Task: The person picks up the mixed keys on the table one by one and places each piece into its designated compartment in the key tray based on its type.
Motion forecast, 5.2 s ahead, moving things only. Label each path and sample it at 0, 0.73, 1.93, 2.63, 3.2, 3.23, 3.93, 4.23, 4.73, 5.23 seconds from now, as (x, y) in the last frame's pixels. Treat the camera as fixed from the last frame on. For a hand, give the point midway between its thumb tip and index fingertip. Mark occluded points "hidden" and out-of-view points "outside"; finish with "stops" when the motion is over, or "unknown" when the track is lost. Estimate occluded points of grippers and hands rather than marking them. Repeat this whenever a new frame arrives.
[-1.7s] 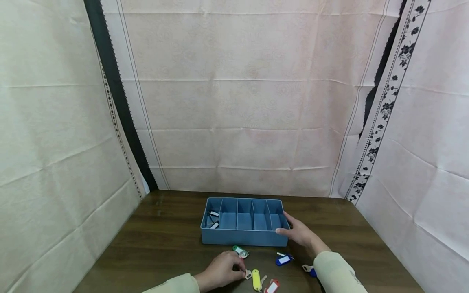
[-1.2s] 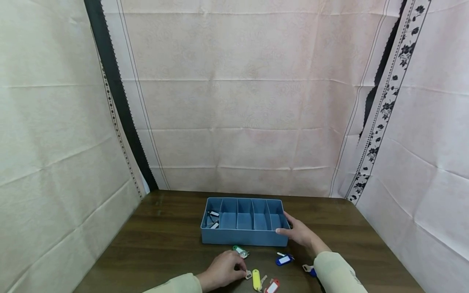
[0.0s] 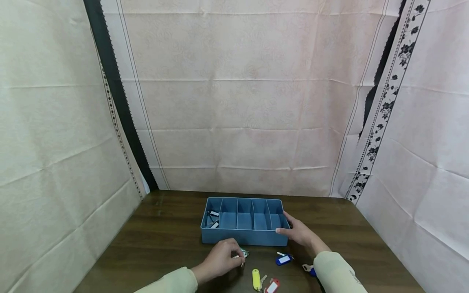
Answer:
key with red tag: (243, 262) (241, 254) (237, 225) (235, 215) (231, 206) (231, 206) (230, 204) (229, 205) (227, 224) (227, 224)
left hand: (243, 260) (240, 248) (237, 218) (234, 207) (231, 198) stops

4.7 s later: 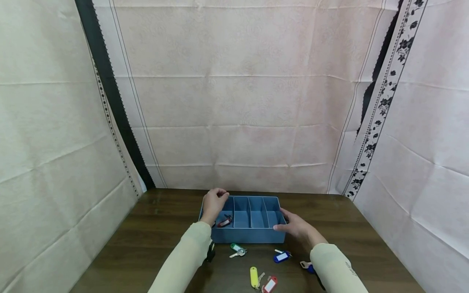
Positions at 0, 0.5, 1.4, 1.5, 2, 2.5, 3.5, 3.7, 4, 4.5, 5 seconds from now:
left hand: (226, 194) (226, 194) (235, 197) (236, 198) (242, 204) (250, 215) (260, 266) (261, 274) (261, 280) (263, 290) (264, 292)

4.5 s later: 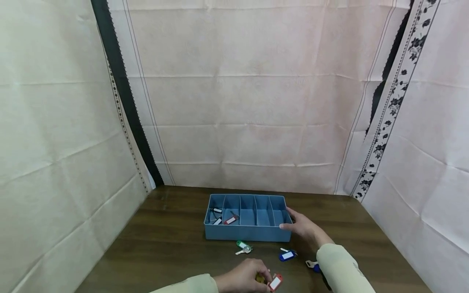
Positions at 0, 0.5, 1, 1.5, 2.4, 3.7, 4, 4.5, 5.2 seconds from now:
key with red tag: (275, 282) (275, 282) (276, 283) (277, 280) (267, 255) (248, 218) (245, 213) (239, 206) (229, 200)
left hand: (269, 286) (269, 289) (271, 286) (273, 275) (269, 245) (248, 209) (244, 203) (237, 195) (229, 190)

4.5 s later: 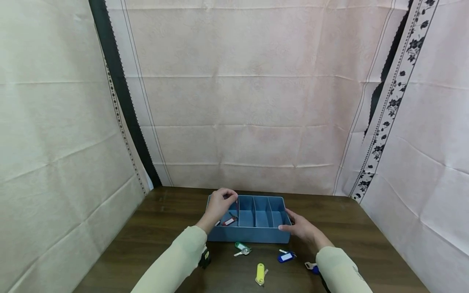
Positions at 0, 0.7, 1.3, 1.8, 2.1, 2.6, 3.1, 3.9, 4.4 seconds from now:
key with red tag: (237, 207) (228, 201) (228, 201) (232, 218) stops
left hand: (236, 196) (227, 191) (228, 192) (232, 193) (233, 192) (233, 191) (238, 193) (243, 200) (247, 207)

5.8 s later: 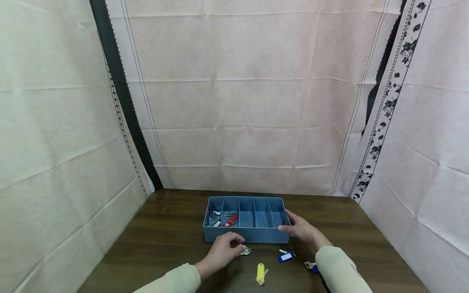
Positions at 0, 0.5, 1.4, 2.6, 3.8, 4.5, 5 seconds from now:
key with green tag: (245, 251) (245, 251) (244, 248) (248, 252) (255, 244) (250, 235) (249, 220)
left hand: (244, 245) (243, 248) (247, 250) (248, 254) (251, 238) (248, 227) (246, 213)

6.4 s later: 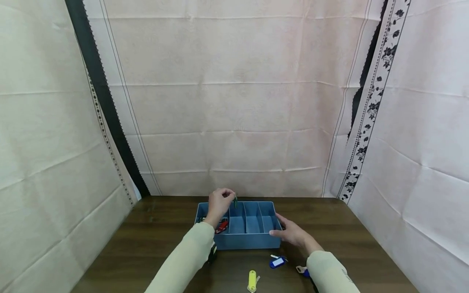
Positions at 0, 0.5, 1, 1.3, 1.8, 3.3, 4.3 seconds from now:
key with green tag: (235, 203) (238, 205) (237, 226) stops
left hand: (233, 195) (236, 197) (235, 196) (234, 194) (234, 195) (243, 223) (247, 262)

